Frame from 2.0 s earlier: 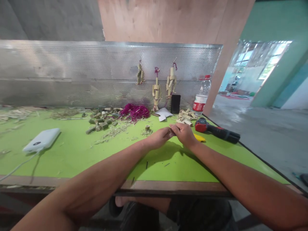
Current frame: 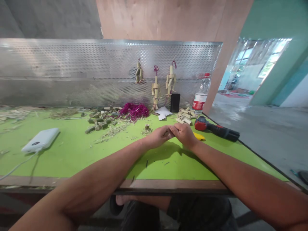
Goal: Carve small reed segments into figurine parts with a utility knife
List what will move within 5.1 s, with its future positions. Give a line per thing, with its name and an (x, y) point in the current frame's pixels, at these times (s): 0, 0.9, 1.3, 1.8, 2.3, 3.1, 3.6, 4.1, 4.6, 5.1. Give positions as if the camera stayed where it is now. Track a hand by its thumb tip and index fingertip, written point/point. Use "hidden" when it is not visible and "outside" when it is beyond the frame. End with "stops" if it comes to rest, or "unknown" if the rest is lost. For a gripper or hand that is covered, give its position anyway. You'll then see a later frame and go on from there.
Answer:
small pale reed segment: hidden hidden (170, 130) (169, 130) (167, 130) (164, 126) (165, 126) (165, 128) (166, 131) (164, 128)
small dark brown sandpaper piece: (171, 132) (170, 131) (178, 125) (170, 131) (174, 128) (174, 123) (166, 131) (167, 132) (169, 132) (173, 131)
left hand: (174, 135)/(172, 135) (174, 134)/(172, 135) (172, 133)/(172, 133) (173, 133)/(172, 135) (171, 134)/(169, 133) (165, 131)/(168, 121) (169, 136)/(170, 127) (171, 137)/(171, 129) (171, 137)/(171, 129) (170, 128)/(169, 128)
right hand: (170, 126)/(178, 133) (169, 126)/(176, 133) (180, 117)/(186, 126) (168, 125)/(176, 132) (174, 120)/(181, 128) (174, 116)/(174, 124) (165, 126)/(170, 131) (166, 126)/(170, 133) (169, 125)/(174, 132) (170, 124)/(174, 133)

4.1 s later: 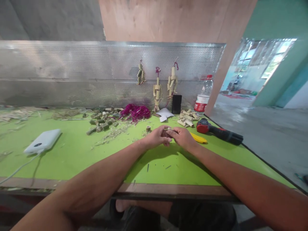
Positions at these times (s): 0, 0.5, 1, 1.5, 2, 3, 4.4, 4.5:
small dark brown sandpaper piece: (169, 135) (171, 135) (175, 134) (170, 129) (174, 132) (170, 128) (172, 130) (172, 130)
left hand: (173, 139)/(173, 132) (173, 140)/(173, 131) (173, 131)/(172, 130) (168, 127)/(167, 131) (171, 131)/(169, 134) (170, 131)/(168, 123) (172, 129)/(169, 130) (172, 129)/(169, 131)
right hand: (168, 129)/(172, 136) (171, 128)/(176, 135) (172, 127)/(176, 136) (170, 134)/(170, 135) (171, 135)/(172, 133) (171, 131)/(173, 123) (173, 129)/(171, 130) (173, 129)/(172, 129)

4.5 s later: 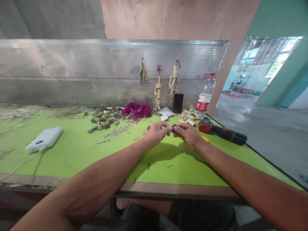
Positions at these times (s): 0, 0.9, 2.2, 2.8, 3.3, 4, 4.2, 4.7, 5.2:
small pale reed segment: hidden (162, 138) hidden (168, 134) (169, 134) (170, 134) (169, 136) (168, 131) (169, 132)
small dark brown sandpaper piece: (173, 129) (170, 129) (166, 134) hidden hidden hidden (167, 132) (172, 128) (168, 129)
left hand: (173, 128)/(170, 130) (169, 129)/(170, 123) (173, 143)/(172, 138) (173, 141)/(171, 136) (173, 141)/(172, 137) (173, 142)/(172, 137) (173, 142)/(171, 137) (174, 136)/(175, 129) unknown
right hand: (174, 128)/(173, 128) (171, 124)/(172, 129) (167, 132)/(169, 135) (168, 131)/(170, 135) (168, 130)/(171, 135) (168, 131)/(172, 135) (168, 131)/(172, 135) (172, 124)/(175, 129) (170, 127)/(172, 130)

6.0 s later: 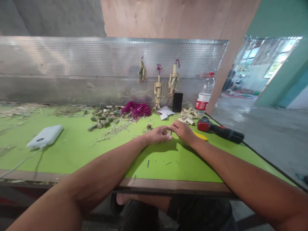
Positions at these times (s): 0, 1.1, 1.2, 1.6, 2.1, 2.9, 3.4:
left hand: (172, 139)/(171, 135) (172, 140)/(171, 136) (172, 139)/(171, 135) (172, 138)/(172, 135) (173, 135)/(172, 133) (172, 133)/(172, 132) (172, 132)/(172, 132)

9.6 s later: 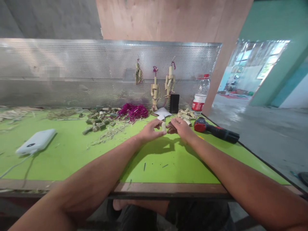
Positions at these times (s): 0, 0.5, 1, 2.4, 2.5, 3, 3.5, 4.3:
small pale reed segment: (164, 127) (163, 129) (166, 131) (165, 134) (164, 133) (164, 131) (165, 132) (164, 128)
left hand: (166, 133)/(165, 128) (168, 135)/(167, 132) (169, 135)/(168, 133) (171, 139)/(167, 136) (171, 139)/(167, 135) (170, 137)/(169, 134) (170, 134)/(169, 132) (168, 131)/(169, 131)
right hand: (170, 120)/(170, 125) (165, 126)/(167, 131) (165, 125)/(166, 130) (164, 127)/(168, 132) (164, 128)/(167, 132) (164, 127)/(168, 132) (165, 124)/(168, 129) (165, 123)/(168, 129)

